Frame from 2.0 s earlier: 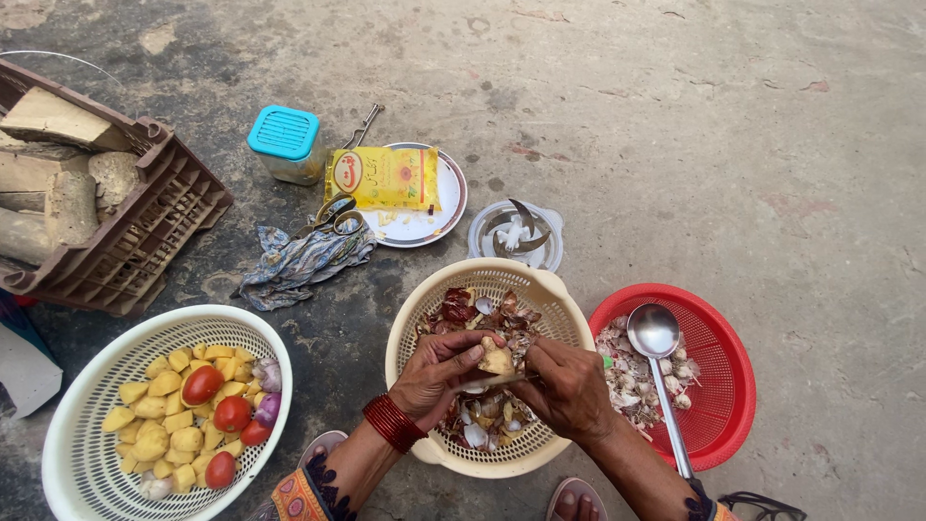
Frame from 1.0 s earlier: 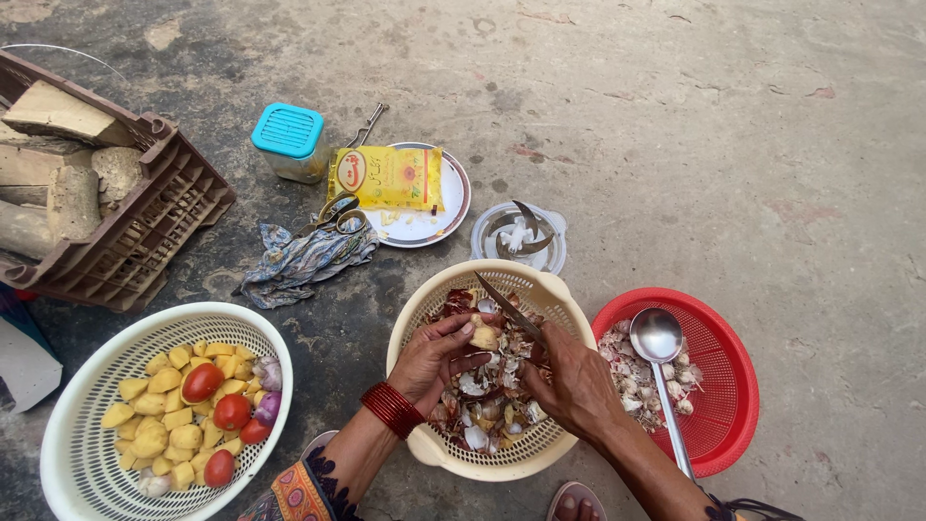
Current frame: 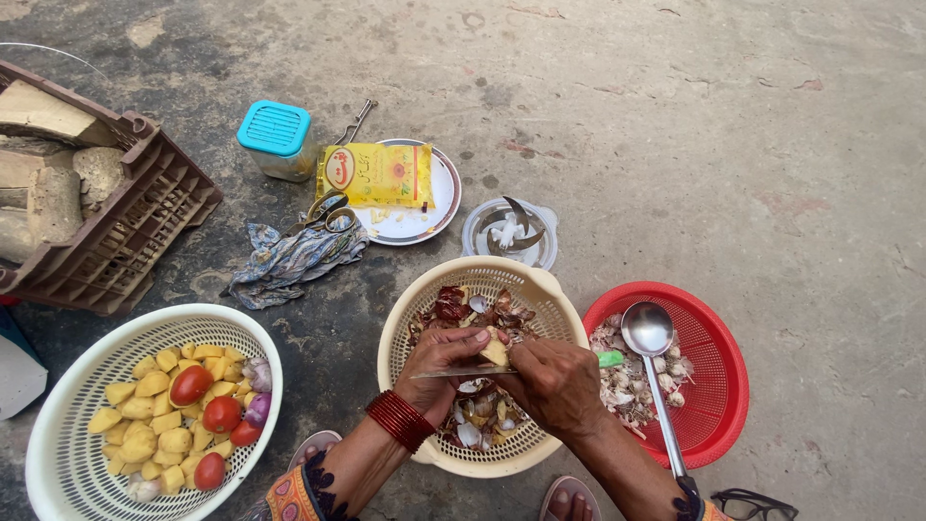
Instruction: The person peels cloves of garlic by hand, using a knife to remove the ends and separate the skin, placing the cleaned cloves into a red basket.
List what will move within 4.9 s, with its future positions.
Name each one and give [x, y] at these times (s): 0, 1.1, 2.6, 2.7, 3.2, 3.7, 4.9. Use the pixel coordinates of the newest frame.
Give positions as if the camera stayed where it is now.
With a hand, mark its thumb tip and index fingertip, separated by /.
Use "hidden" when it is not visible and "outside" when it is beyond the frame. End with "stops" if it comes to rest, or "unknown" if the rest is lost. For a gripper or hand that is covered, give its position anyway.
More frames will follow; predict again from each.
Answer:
knife with green handle: [503, 370] [507, 373] [508, 383] [507, 381] [508, 384] [506, 326] [537, 335]
pale piece of ginger: [495, 350] [490, 355] [498, 371] [493, 368] [466, 349] [489, 344] [525, 365]
left hand: [485, 336]/[499, 340] [479, 338]/[501, 339] [494, 355]/[493, 367] [492, 354]/[488, 367] [468, 331]/[472, 339] [470, 330]/[490, 322] [515, 350]/[545, 338]
right hand: [483, 377]/[521, 373] [494, 378]/[526, 384] [489, 401]/[530, 393] [488, 400]/[525, 395] [500, 389]/[512, 389] [514, 353]/[510, 360] [528, 369]/[524, 365]

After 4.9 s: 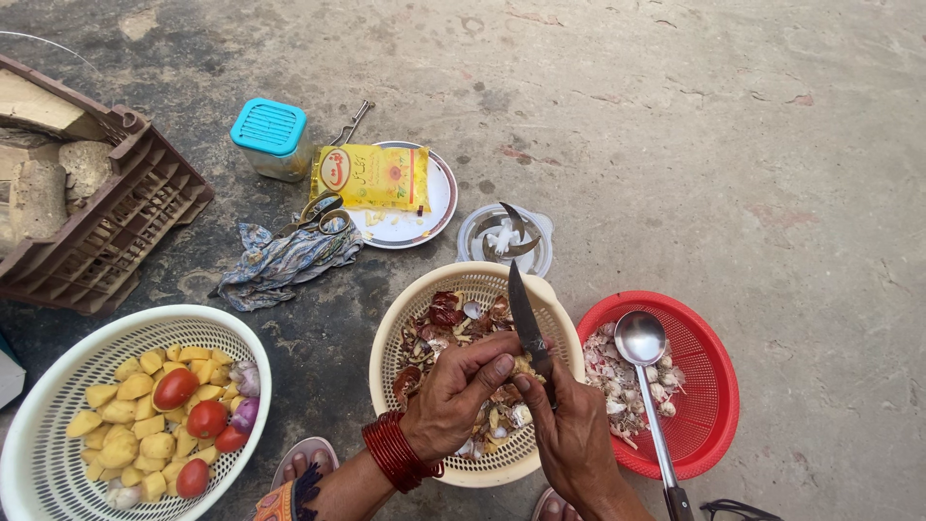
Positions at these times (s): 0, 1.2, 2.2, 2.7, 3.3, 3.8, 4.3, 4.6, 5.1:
knife with green handle: [534, 342] [518, 369] [514, 362] [507, 365] [501, 367] [515, 357] [501, 377] [508, 361] [511, 373]
pale piece of ginger: [521, 372] [509, 367] [504, 361] [501, 359] [498, 355] [499, 360] [494, 360] [500, 358] [505, 358]
left hand: [513, 357]/[543, 345] [493, 358]/[515, 348] [485, 353]/[507, 349] [484, 353]/[503, 346] [479, 351]/[497, 340] [480, 353]/[501, 342] [487, 358]/[499, 345] [489, 355]/[503, 343] [492, 353]/[506, 337]
right hand: [524, 376]/[519, 371] [494, 395]/[534, 381] [492, 383]/[528, 380] [490, 383]/[527, 381] [487, 377]/[523, 377] [483, 384]/[525, 368] [485, 380]/[520, 385] [488, 378]/[522, 373] [490, 370]/[522, 369]

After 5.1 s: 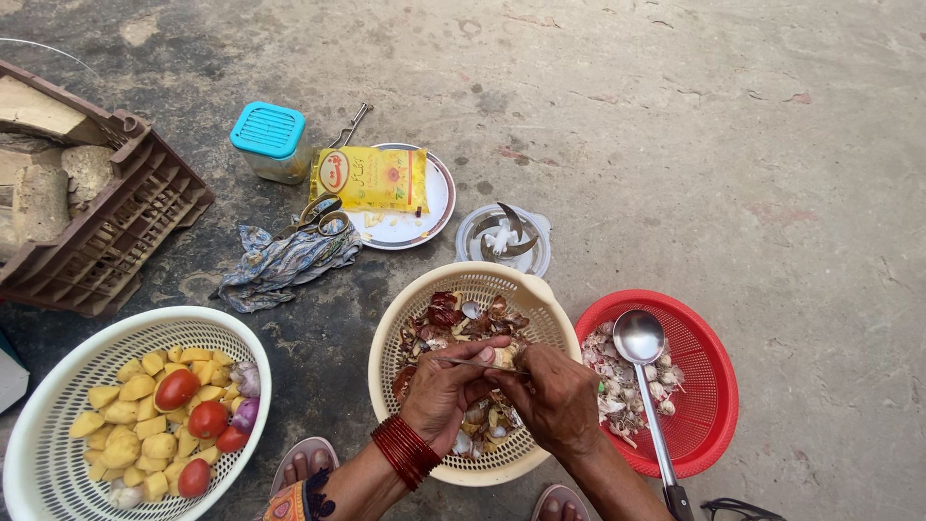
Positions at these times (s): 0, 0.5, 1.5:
pale piece of ginger: [503, 357] [497, 357] [475, 349]
left hand: [491, 352]/[504, 337] [484, 350]/[498, 340] [466, 343]/[482, 334]

